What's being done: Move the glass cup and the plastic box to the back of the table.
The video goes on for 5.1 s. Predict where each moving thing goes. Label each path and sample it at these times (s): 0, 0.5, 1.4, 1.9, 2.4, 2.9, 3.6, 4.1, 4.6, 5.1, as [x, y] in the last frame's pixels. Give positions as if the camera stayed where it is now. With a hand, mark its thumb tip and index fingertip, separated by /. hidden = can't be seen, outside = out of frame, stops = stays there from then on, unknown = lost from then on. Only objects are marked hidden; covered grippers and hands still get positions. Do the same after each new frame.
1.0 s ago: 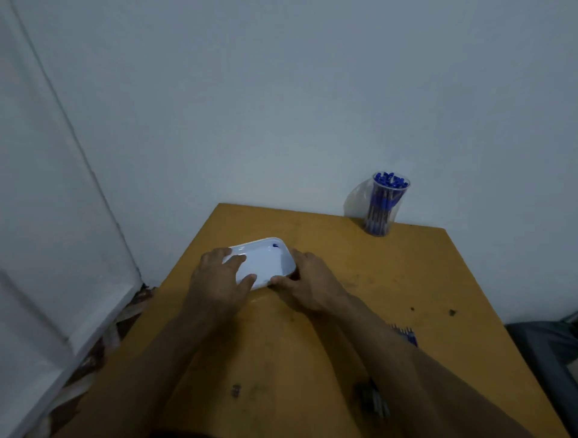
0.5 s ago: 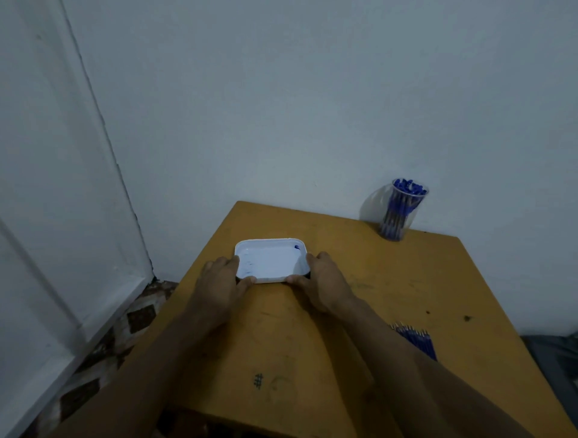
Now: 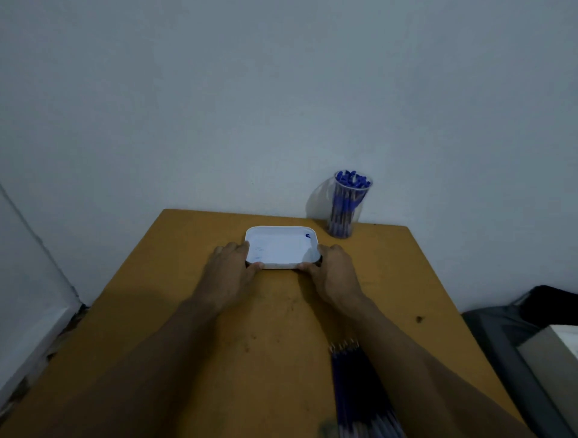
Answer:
white plastic tray: [282, 247] [294, 225] stops
bunch of blue pen refills: [359, 394] [359, 394] [359, 394] [370, 412] [376, 420] [377, 417] [354, 395] [320, 350] [305, 309] [296, 283]
left hand: [261, 258]/[245, 239] [272, 236]/[259, 218] [276, 308]/[267, 280] [348, 436]/[337, 367] outside/[344, 370] outside/[348, 375] [340, 426]/[339, 361] [310, 383]/[311, 327] [298, 336]/[299, 291] [289, 306]/[291, 270]
right hand: [298, 261]/[313, 255] [311, 238]/[321, 230] [334, 289]/[333, 274] [396, 382]/[391, 375] outside/[385, 389] outside/[387, 390] [365, 428]/[351, 373] [328, 375]/[320, 332] [303, 340]/[306, 299] [297, 306]/[298, 277]

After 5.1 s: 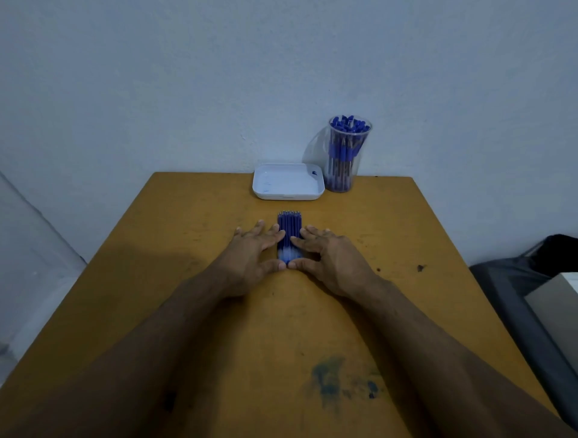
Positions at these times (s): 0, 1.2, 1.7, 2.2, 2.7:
bunch of blue pen refills: [289, 237] [285, 226] stops
left hand: [284, 261]/[284, 225] [277, 247]/[277, 214] stops
right hand: [290, 260]/[292, 231] [287, 247]/[295, 217] [282, 248]/[295, 217] [280, 247]/[295, 217] [280, 242]/[296, 214]

